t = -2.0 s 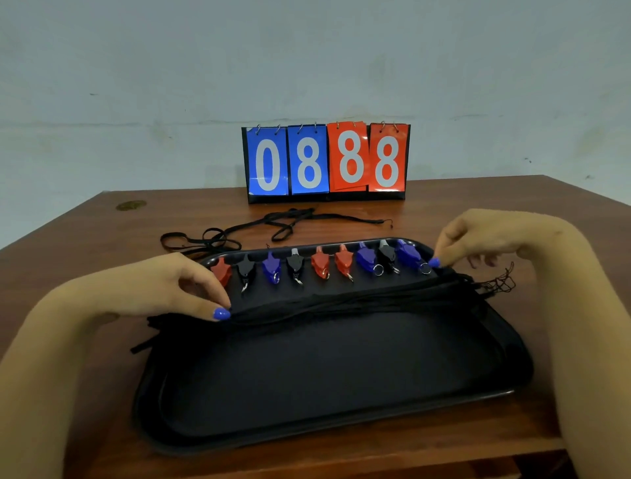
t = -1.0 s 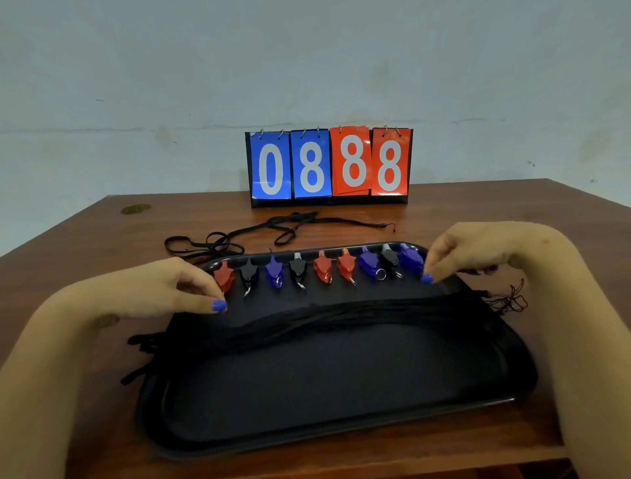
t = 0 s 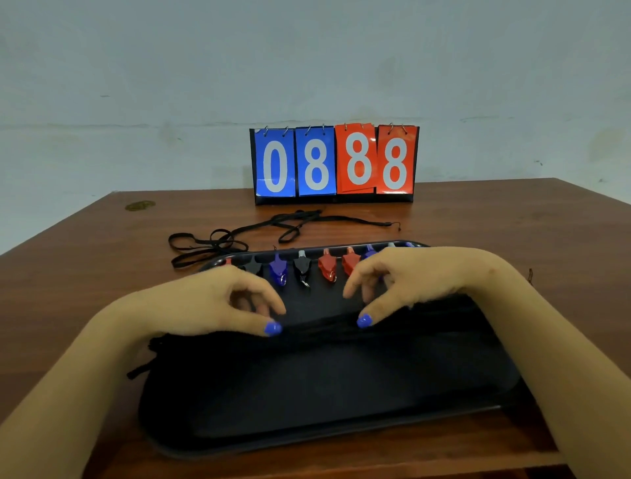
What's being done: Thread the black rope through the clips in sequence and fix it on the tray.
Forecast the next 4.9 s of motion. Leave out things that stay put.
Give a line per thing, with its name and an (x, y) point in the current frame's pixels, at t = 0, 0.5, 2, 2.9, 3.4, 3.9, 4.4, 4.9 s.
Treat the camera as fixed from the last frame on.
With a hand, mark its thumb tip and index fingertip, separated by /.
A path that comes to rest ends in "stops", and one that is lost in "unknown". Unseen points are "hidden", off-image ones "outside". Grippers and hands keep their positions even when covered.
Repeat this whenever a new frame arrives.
black lanyard rope: (209, 247) (206, 246) (183, 241) (122, 266) (109, 260) (108, 264) (161, 266) (193, 279)
black lanyard rope: (244, 229) (244, 229) (198, 232) (171, 232) (150, 222) stops
left hand: (282, 331)/(294, 318) (184, 258)/(197, 242) (95, 200)/(113, 207) (184, 243)/(189, 252) (173, 263)/(195, 249) (193, 218)/(204, 210) (263, 220)/(278, 207) (311, 276)/(321, 239)
right hand: (357, 317)/(342, 301) (345, 254)/(336, 247) (343, 267)/(334, 264) (344, 275)/(337, 271) (343, 273)/(334, 270) (342, 260)/(328, 261) (321, 265)/(300, 235) (306, 270)/(307, 281)

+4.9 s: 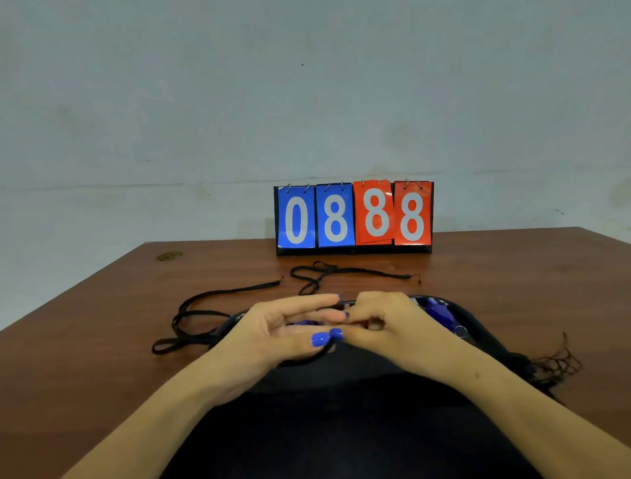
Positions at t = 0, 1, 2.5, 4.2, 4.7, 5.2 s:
black lanyard rope: (222, 343) (282, 369) (311, 311) (354, 325) hidden hidden
left hand: (334, 340)/(344, 301) (327, 322)/(348, 335) (315, 310)/(304, 348) unknown
right hand: (328, 331)/(330, 344) (336, 308)/(329, 309) (370, 259)/(363, 269) (516, 275)/(515, 297) unknown

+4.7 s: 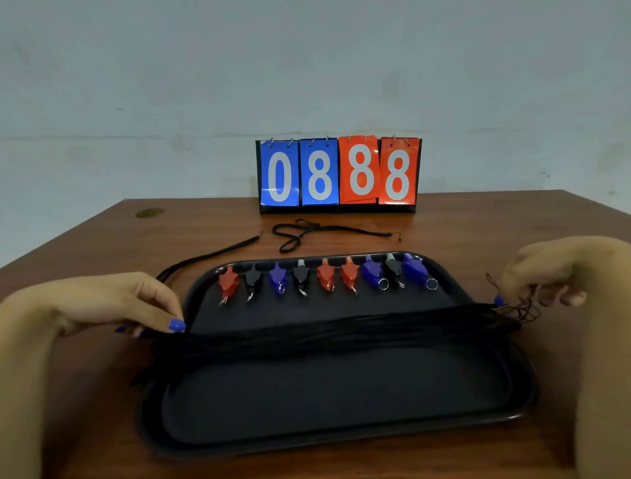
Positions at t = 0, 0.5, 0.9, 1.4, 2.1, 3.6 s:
black lanyard rope: (187, 263) (187, 263) (187, 263) (174, 251) (241, 263) (312, 222)

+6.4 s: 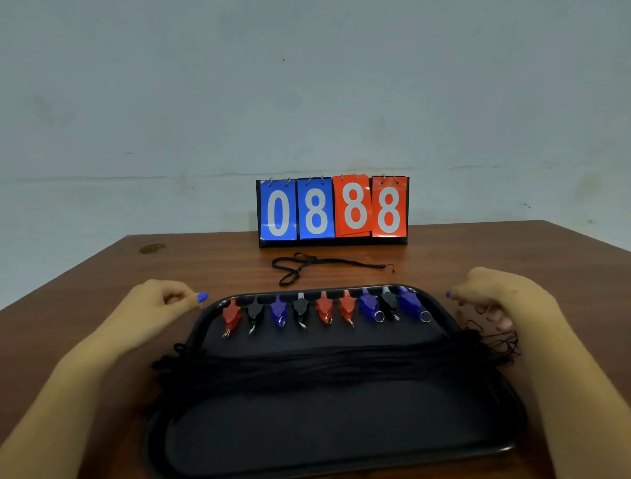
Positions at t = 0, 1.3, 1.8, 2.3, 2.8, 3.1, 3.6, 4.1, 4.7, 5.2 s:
black lanyard rope: (313, 262) (309, 263) (306, 258) (302, 273) (285, 304) (283, 299) (280, 275) (287, 254) (320, 233) (320, 294)
left hand: (202, 295)/(201, 316) (197, 306)/(207, 305) (190, 282)/(204, 276) (247, 275)/(262, 265) (285, 311)/(297, 297) (282, 305)/(291, 317) (260, 291)/(272, 300) (241, 277)/(248, 298) (215, 264)/(220, 284) (163, 316)/(165, 336)
right hand: (455, 297)/(470, 310) (379, 266)/(382, 262) (371, 237)/(373, 246) (333, 245)/(328, 241) (291, 308)/(280, 304) (302, 292)/(292, 289) (332, 250)/(327, 246) (374, 205)/(371, 206) (459, 204)/(456, 199) (484, 270)/(479, 269)

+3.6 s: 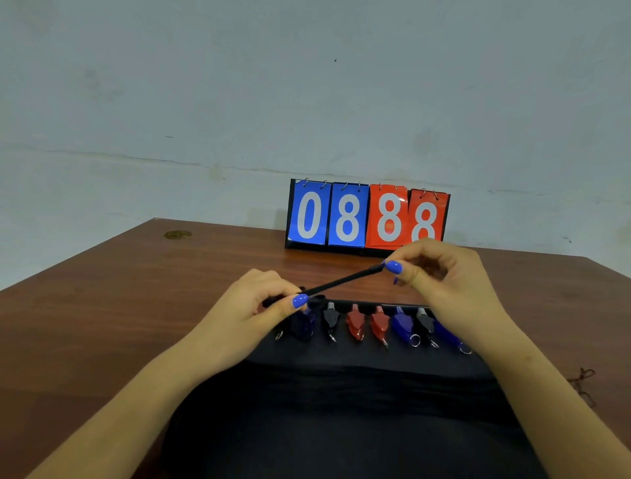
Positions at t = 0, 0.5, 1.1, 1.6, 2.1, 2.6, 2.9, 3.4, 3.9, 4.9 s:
bundle of black ropes: (360, 391) (360, 391) (360, 391) (360, 391) (360, 391) (360, 391) (360, 391) (357, 385) (370, 389) (364, 287)
black lanyard rope: (330, 285) (340, 263) (377, 244) (377, 313) (394, 396) hidden hidden hidden hidden hidden
left hand: (305, 299)/(312, 309) (282, 281)/(285, 303) (254, 262)/(257, 284) (197, 312)/(198, 334) (211, 374)/(211, 370) (172, 321)/(169, 313) (175, 339)/(184, 344) (165, 331)/(172, 332) (160, 336)/(171, 332) (456, 274)/(429, 245)
right hand: (382, 263)/(381, 260) (435, 221)/(435, 222) (522, 231)/(518, 225) (547, 307)/(540, 306) (566, 391)/(560, 393) (572, 377)/(566, 345) (430, 367)/(417, 326) (358, 400)/(344, 333) (364, 388)/(376, 377) (374, 163)/(330, 105)

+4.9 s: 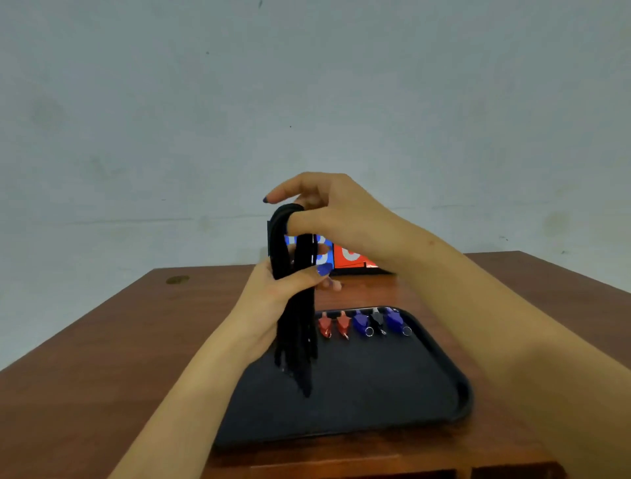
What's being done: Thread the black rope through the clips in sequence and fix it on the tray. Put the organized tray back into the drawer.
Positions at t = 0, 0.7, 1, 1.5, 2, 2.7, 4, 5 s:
bundle of black ropes: (294, 286) (342, 372) (335, 372) (331, 381) (331, 381) (331, 381) (334, 433) outside
black tray with whistles: (335, 371) (335, 371) (335, 371) (335, 371) (335, 371) (335, 371) (329, 425) outside
left hand: (338, 273)/(330, 260) (306, 374)/(310, 364) (296, 381)/(301, 362) (268, 412)/(281, 394) outside outside (180, 446)/(184, 390) unknown
right hand: (287, 226)/(263, 202) (385, 373)/(377, 362) (385, 371)/(376, 356) (375, 387)/(362, 347) outside outside (471, 418)/(471, 361) outside

